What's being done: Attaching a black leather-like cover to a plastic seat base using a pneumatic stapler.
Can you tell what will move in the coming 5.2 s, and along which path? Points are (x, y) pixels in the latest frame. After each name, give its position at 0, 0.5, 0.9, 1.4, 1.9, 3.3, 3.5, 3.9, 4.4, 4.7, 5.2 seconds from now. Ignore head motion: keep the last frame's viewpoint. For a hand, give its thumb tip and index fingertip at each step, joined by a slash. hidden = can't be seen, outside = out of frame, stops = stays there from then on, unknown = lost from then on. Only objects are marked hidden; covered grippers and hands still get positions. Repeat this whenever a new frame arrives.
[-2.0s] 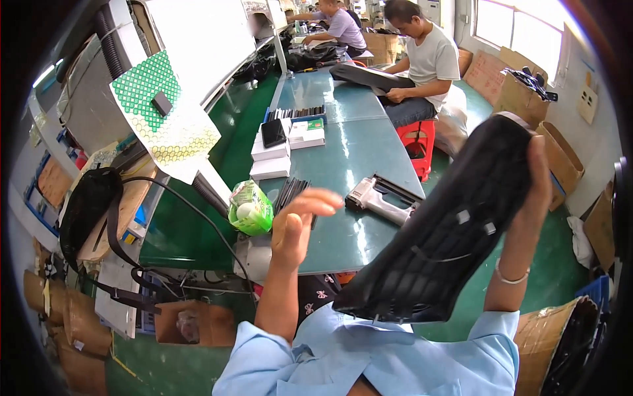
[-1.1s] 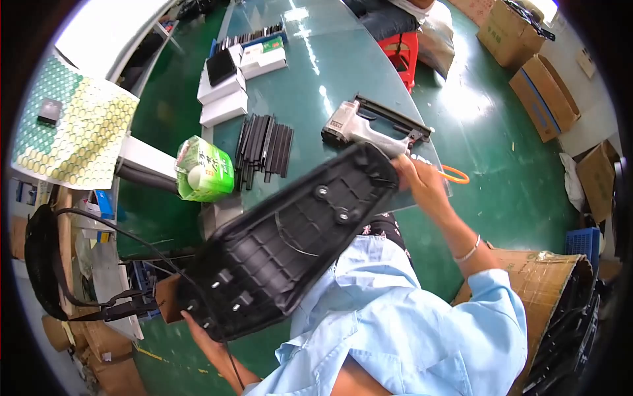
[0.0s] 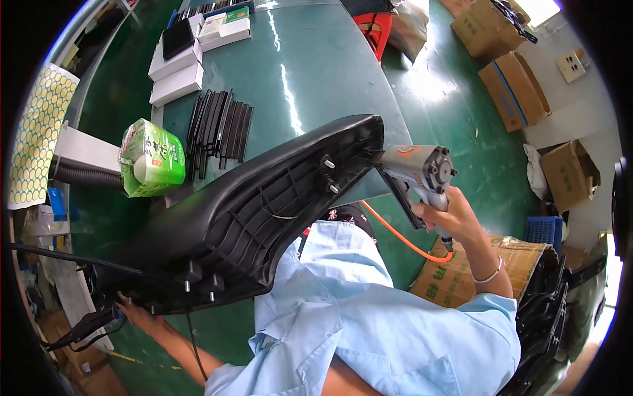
black covered plastic seat: (242, 220) (249, 226) (252, 223) (264, 217) (265, 207) (280, 187) (291, 180) (299, 176) (307, 169) (308, 166) (304, 161)
gray pneumatic stapler: (417, 181) (397, 183) (381, 193) (382, 198) (363, 223) (378, 226) (374, 233) (366, 243) (364, 258) (363, 256) (353, 262)
left hand: (150, 296)/(126, 287) (127, 301)/(123, 292) (143, 307)/(128, 298) (145, 296)/(137, 288) (149, 288)/(140, 278) (203, 281)/(179, 266) (224, 274)/(194, 263) (254, 270)/(215, 247) (267, 245)/(231, 222) (268, 240)/(231, 218) (311, 82)/(292, 72)
right hand: (413, 208)/(417, 204) (404, 211)/(399, 204) (386, 224)/(389, 221) (388, 232)/(385, 216) (374, 249)/(375, 235) (384, 257)/(384, 241) (380, 261)/(377, 236) (371, 269)/(378, 258) (367, 286)/(376, 274) (368, 286)/(368, 282) (359, 294)/(358, 284)

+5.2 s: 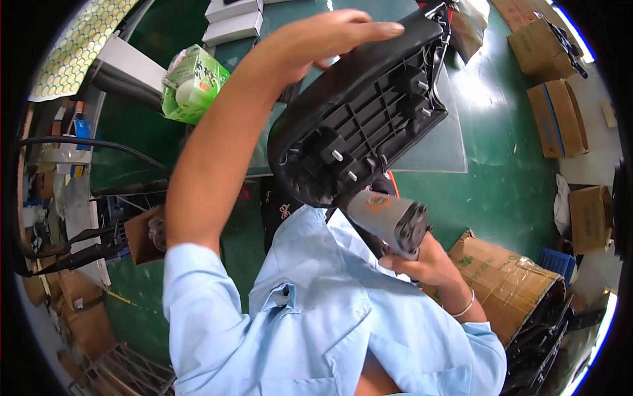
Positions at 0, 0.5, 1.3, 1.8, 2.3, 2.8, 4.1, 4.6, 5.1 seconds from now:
black covered plastic seat: (361, 111) (368, 86) (439, 60) (397, 47) (332, 8) (330, 45) (341, 78) (384, 109) (390, 114)
gray pneumatic stapler: (390, 224) (426, 219) (449, 187) (419, 188) (440, 192) (451, 182) (441, 202) (458, 187) (458, 186)
left hand: (385, 36)/(362, 29) outside outside outside outside (239, 36)/(250, 25) (313, 109)/(294, 81) (385, 230)/(373, 239) (245, 173)/(234, 127)
right hand: (384, 263)/(384, 254) (412, 251)/(413, 227) (432, 211)/(434, 199) (407, 217)/(408, 208) (431, 216)/(421, 204) (447, 195)/(430, 186) (425, 234)/(418, 226) (449, 216)/(447, 201) (443, 212)/(446, 207)

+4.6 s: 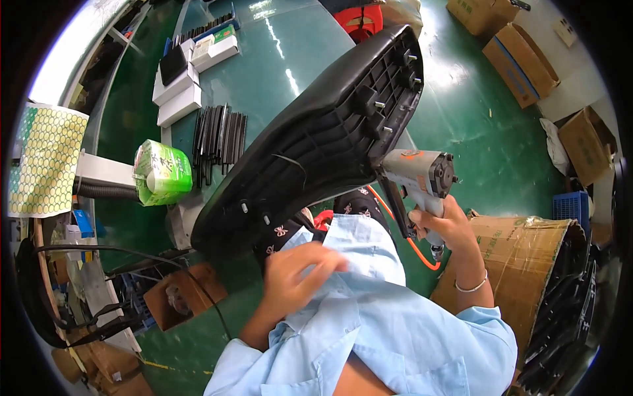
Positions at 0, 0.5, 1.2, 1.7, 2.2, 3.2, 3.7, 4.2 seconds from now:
black covered plastic seat: (316, 139) (321, 143) (326, 152) (315, 157) (301, 163) (307, 154) (328, 144) (286, 110)
gray pneumatic stapler: (415, 184) (414, 183) (412, 201) (382, 212) (363, 235) (345, 257) (363, 257) (400, 227)
left hand: (332, 259)/(334, 267) (211, 241)/(193, 204) (254, 259)/(247, 248) (257, 259)/(248, 245) (255, 252)/(244, 233) (280, 230)/(256, 210) (319, 107)/(310, 70) (254, 99)/(208, 69)
right hand: (414, 217)/(410, 202) (406, 215)/(411, 208) (398, 227)/(405, 220) (376, 248)/(380, 234) (362, 273)/(364, 248) (343, 291)/(345, 271) (362, 298)/(358, 269) (387, 261)/(390, 245)

